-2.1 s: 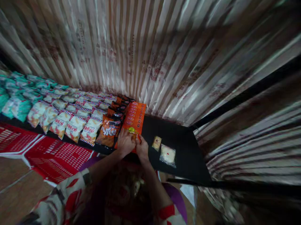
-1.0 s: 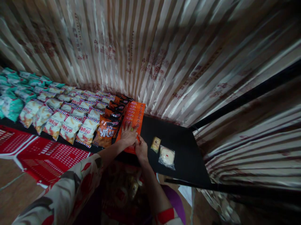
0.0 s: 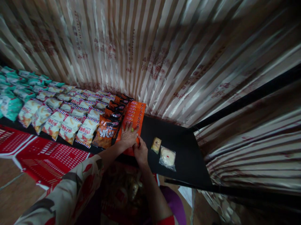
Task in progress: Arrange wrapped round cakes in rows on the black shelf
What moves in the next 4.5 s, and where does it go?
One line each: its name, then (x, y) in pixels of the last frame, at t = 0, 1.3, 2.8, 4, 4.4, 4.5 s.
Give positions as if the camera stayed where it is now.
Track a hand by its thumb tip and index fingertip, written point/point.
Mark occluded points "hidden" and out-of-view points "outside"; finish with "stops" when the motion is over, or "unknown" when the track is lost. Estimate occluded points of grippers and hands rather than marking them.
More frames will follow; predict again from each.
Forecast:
right hand: (136, 143)/(138, 136) (140, 129)/(140, 126) (138, 131)/(139, 126) (137, 138)/(139, 131) (136, 140)/(137, 133) (136, 140)/(137, 133)

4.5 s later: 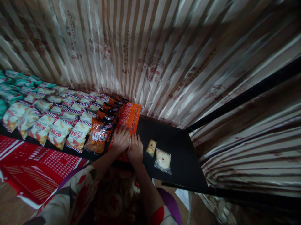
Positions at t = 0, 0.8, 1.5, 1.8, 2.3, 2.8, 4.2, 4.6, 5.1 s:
left hand: (129, 136)/(130, 129) (130, 136)/(130, 129) (130, 135)/(130, 129) (130, 136)/(131, 130) (130, 136)/(131, 130) (133, 144)/(133, 138) (114, 205)/(116, 186) unknown
right hand: (131, 143)/(132, 135) (128, 154)/(130, 145) (127, 160)/(128, 152) (126, 160)/(128, 151) (126, 160)/(128, 151) (128, 160)/(129, 150) (127, 195)/(128, 188) (127, 194)/(128, 184) (128, 196)/(126, 184)

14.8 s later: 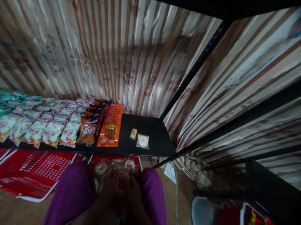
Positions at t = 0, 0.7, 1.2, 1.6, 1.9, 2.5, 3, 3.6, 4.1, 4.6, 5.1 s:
wrapped round cake with red label: (122, 181) (122, 172) (125, 158) (126, 148) (128, 142) (130, 128) (130, 121) (129, 117) (128, 115) stops
right hand: (126, 177)/(124, 180) (127, 168)/(125, 168) (129, 158)/(127, 159) (131, 148)/(129, 150) (132, 141)/(131, 142) (133, 129)/(136, 127) (133, 122)/(135, 120) (133, 120)/(134, 118) (131, 117)/(133, 115) (131, 116)/(132, 114) (131, 115)/(131, 113)

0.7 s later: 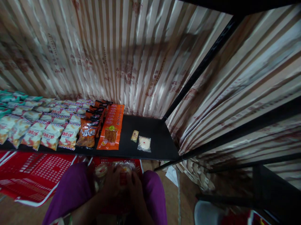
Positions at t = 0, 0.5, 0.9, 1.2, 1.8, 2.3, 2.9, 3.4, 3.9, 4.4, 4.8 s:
wrapped round cake with red label: (123, 178) (127, 164) (128, 153) (129, 147) (132, 131) (132, 123) (131, 119) (129, 116) (129, 115) stops
left hand: (126, 185)/(123, 171) (124, 151)/(124, 157) (125, 147)/(124, 150) (126, 142)/(125, 144) (126, 130)/(127, 129) (126, 124)/(126, 122) (129, 125)/(130, 121) (130, 124)/(130, 118) (130, 122)/(131, 117) (130, 122)/(131, 116) (134, 121)/(132, 119)
right hand: (128, 174)/(126, 174) (130, 163)/(129, 164) (133, 152)/(131, 155) (133, 145)/(133, 146) (135, 132)/(138, 130) (135, 125)/(136, 123) (134, 122)/(135, 119) (133, 119)/(134, 117) (133, 117)/(134, 115) stops

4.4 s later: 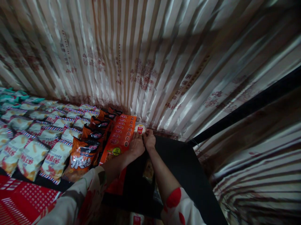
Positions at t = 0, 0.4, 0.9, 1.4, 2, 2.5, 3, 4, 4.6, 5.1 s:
left hand: (142, 143)/(143, 134) (147, 143)/(145, 138) (143, 145)/(144, 135) (144, 147)/(144, 139) (139, 160)/(141, 154) (136, 186)/(139, 178) outside outside outside outside
right hand: (144, 134)/(145, 131) (144, 134)/(144, 131) (143, 134)/(144, 131) (145, 136)/(146, 132) (144, 148)/(140, 144) (140, 171)/(135, 163) outside outside outside outside

